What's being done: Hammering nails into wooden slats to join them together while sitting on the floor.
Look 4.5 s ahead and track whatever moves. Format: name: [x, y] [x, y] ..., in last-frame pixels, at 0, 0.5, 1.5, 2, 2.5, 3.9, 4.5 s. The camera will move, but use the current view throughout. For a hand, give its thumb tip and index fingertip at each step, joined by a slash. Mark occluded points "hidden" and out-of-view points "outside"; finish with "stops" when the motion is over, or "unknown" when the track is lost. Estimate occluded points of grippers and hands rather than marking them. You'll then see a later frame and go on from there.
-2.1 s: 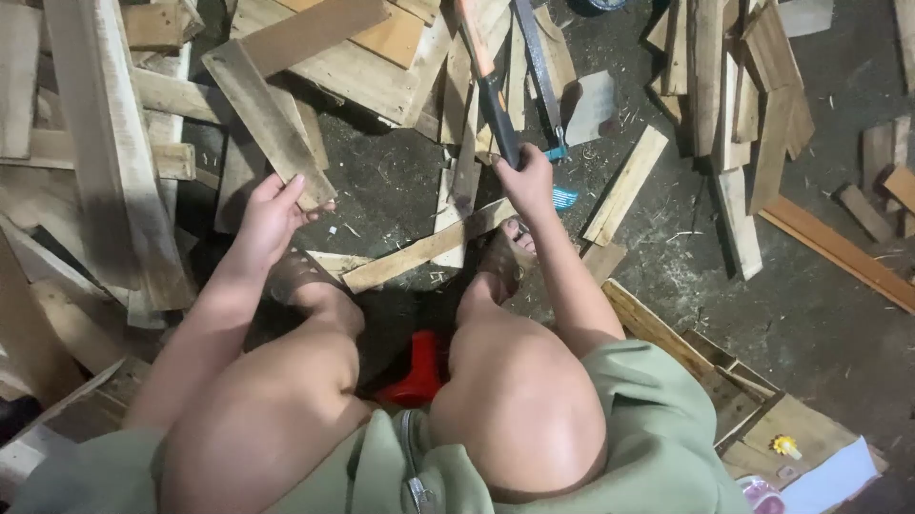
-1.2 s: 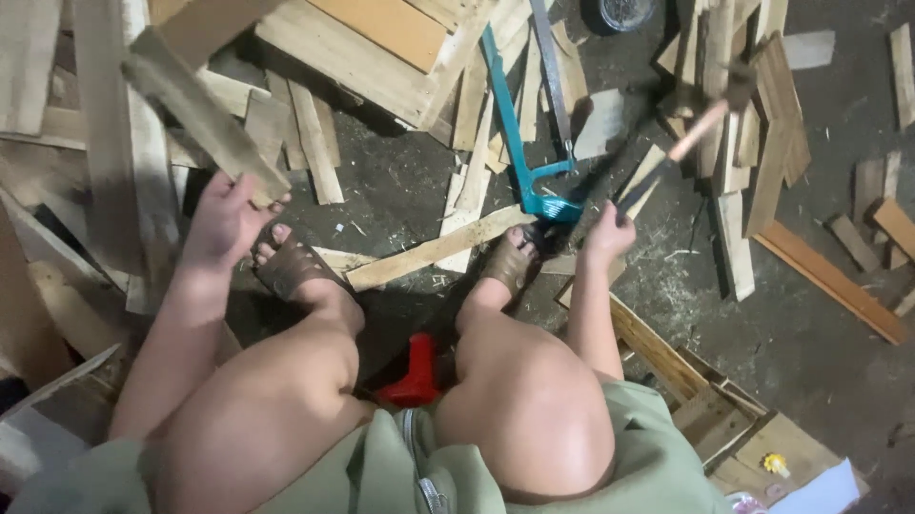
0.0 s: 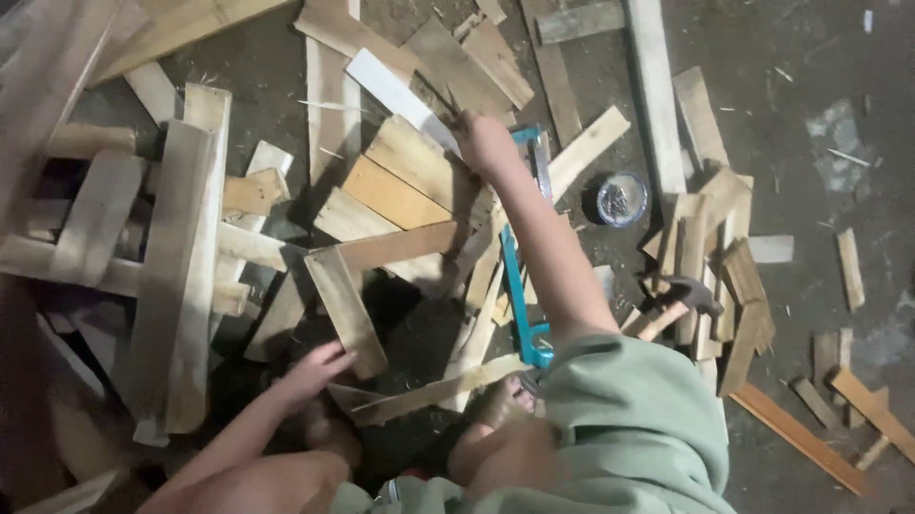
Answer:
L-shaped pair of joined tan and brown slats: [343, 303] [340, 302] [352, 273] [347, 270] [343, 266] [347, 276] [347, 273]
white wooden slat: [400, 100] [394, 96] [476, 267] stops
left hand: [368, 353]/[359, 345] [350, 347]/[352, 354] [356, 320]/[358, 317] [361, 327]/[356, 312] [355, 326]/[351, 312] [361, 330]/[360, 323] [356, 325]/[358, 319]
right hand: [455, 135]/[462, 123] [453, 145]/[458, 132] [484, 320]/[492, 313] [473, 326]/[481, 329] [474, 324]/[478, 323] stops

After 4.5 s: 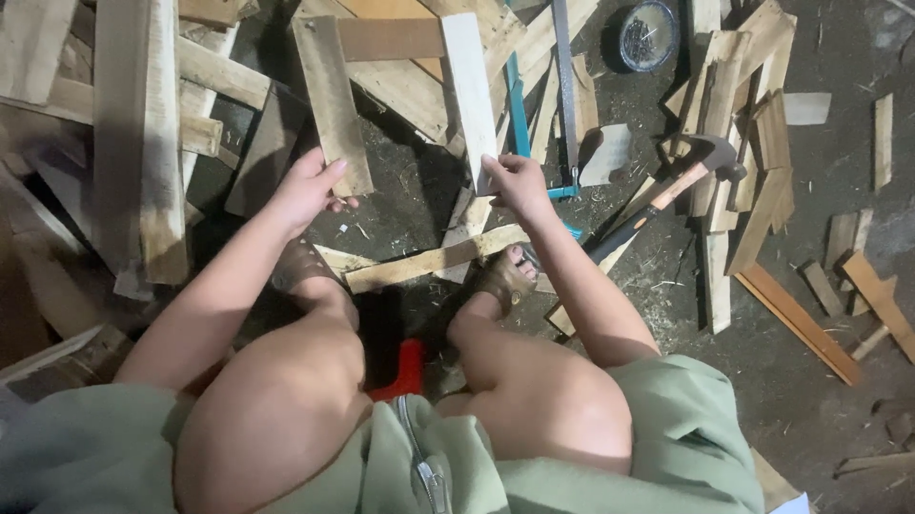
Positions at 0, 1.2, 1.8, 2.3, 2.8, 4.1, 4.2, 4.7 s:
L-shaped pair of joined tan and brown slats: [330, 97] [317, 72] [314, 78] [313, 78] [315, 78] [295, 67] stops
white wooden slat: [472, 101] [468, 77] [459, 82] [456, 84] [457, 86] [447, 85] [447, 82] [440, 89]
left hand: [343, 160]/[346, 158] [315, 142]/[316, 137] [317, 142]/[312, 138] [317, 143]/[316, 141] [321, 145]/[319, 140] [279, 125]/[272, 124] [252, 109]/[252, 100] [431, 127]/[423, 152]
right hand: [480, 156]/[484, 166] [483, 141]/[487, 152] [471, 147]/[472, 156] [466, 154]/[465, 158] [465, 154]/[464, 161] [443, 151]/[446, 176] [442, 147]/[451, 183] [441, 156]/[446, 179]

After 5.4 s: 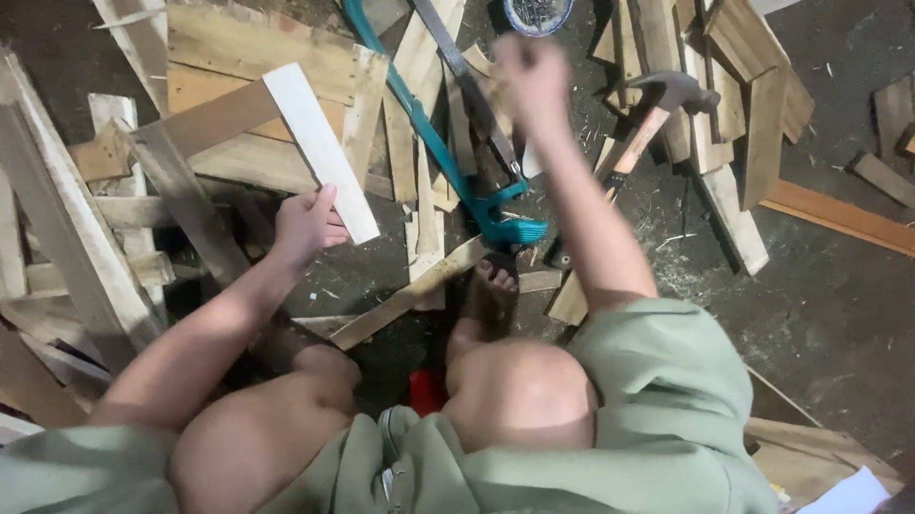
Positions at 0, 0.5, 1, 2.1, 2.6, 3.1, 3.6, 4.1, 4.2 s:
right hand: [499, 36]/[492, 59] [565, 11]/outside outside outside [552, 13]/[560, 9] [542, 7]/[549, 10] [533, 5]/[534, 15] [290, 87]/[300, 88] [289, 87]/[293, 86]

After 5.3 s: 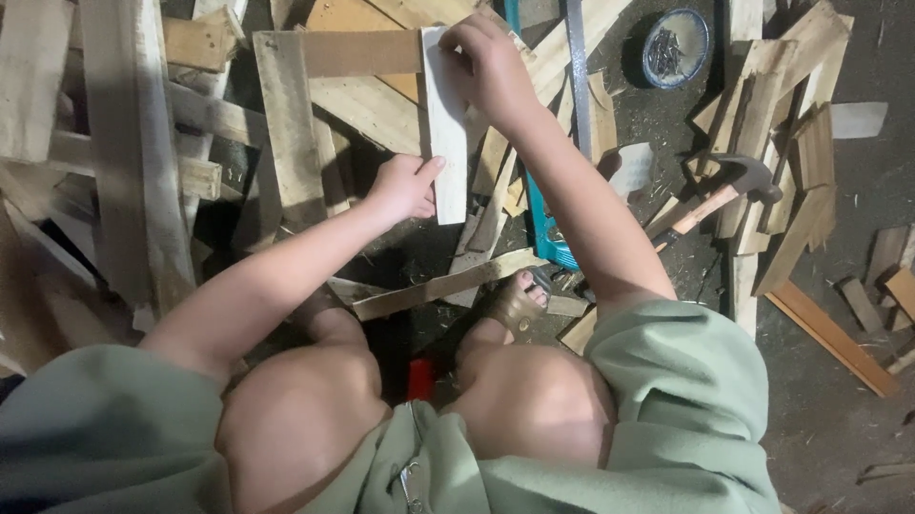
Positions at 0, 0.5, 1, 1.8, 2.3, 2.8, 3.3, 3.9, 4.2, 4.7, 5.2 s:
small metal nail: hidden hidden hidden [452, 31] [449, 37] [448, 40] [449, 44] [450, 45] stops
left hand: [442, 159]/[439, 177] [442, 159]/[437, 179] [440, 158]/[430, 164] [437, 157]/[432, 170] [438, 158]/[433, 176] [437, 157]/[434, 179] [439, 159]/[436, 184] [427, 133]/[414, 164] [438, 58]/[431, 48] [452, 56]/[445, 61] [445, 46]/[433, 56]
right hand: [455, 51]/[446, 50] [444, 42]/[446, 42] [441, 44]/[444, 40] [453, 26]/[489, 60] [447, 39]/[443, 56] [441, 44]/[441, 51] [444, 43]/[473, 74] [447, 49]/[449, 49] [455, 50]/[457, 60] [450, 57]/[450, 57] [459, 73]/[458, 54]

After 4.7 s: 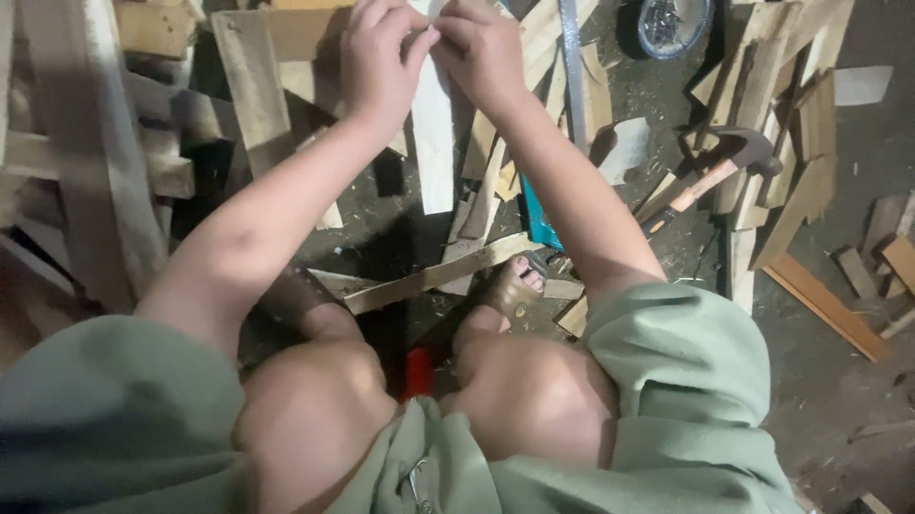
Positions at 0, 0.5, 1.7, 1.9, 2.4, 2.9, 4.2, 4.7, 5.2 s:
claw hammer with orange and black handle: [681, 201] [681, 201] [687, 202] [686, 201] [705, 218] [582, 202] [517, 149] [514, 158] [508, 161]
left hand: [432, 29]/[424, 34] [424, 18]/[411, 30] [420, 27]/[410, 41] [422, 22]/[414, 39] [420, 22]/[415, 40] [423, 25]/[416, 35] [423, 30]/[408, 16] [416, 31]/[417, 43] [430, 26]/[417, 35]
right hand: [430, 30]/[430, 30] [441, 47]/[439, 27] [667, 198]/[681, 204] [670, 202]/[678, 206] [692, 198]/[695, 211] [556, 202]/[556, 206] [499, 150]/[507, 158] [496, 157]/[500, 163] [492, 161]/[502, 173]

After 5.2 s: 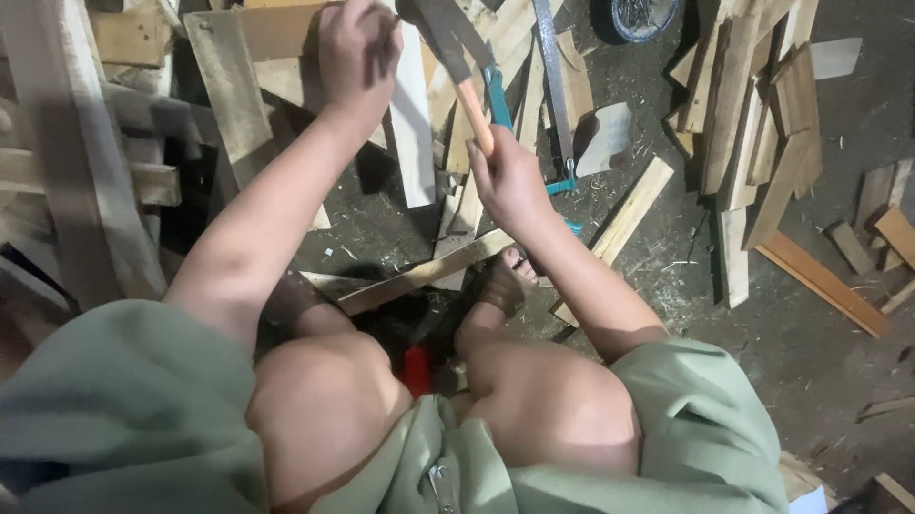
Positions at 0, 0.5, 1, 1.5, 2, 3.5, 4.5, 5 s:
claw hammer with orange and black handle: [486, 144] [479, 132] [479, 133] [483, 133] [495, 134] [488, 135] [505, 142] [516, 155]
left hand: [400, 16]/[389, 26] [394, 30]/[395, 18] [393, 23]/[399, 37] [392, 24]/[393, 24] [391, 23]/[388, 40] [401, 24]/[389, 12] [411, 29]/[392, 3] [415, 56]/outside

